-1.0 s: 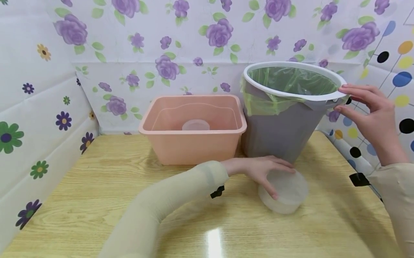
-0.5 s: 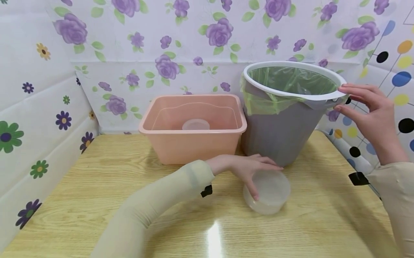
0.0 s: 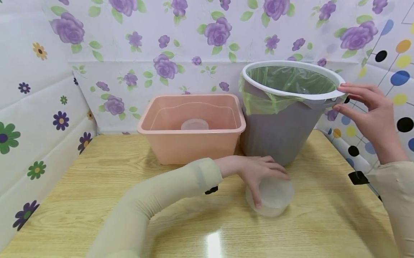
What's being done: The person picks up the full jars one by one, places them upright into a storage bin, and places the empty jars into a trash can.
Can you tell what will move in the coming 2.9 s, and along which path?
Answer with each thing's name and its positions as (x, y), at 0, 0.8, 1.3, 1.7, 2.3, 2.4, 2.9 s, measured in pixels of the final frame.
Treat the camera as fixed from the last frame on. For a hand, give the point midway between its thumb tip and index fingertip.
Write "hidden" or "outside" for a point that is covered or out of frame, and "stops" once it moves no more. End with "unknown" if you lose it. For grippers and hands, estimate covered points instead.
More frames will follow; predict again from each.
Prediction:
clear round plastic jar: (270, 194) (264, 195) (266, 173) (269, 162) (280, 119) (282, 112) hidden
left hand: (271, 190) (267, 190) (269, 169) (273, 155) (285, 111) (287, 103) unknown

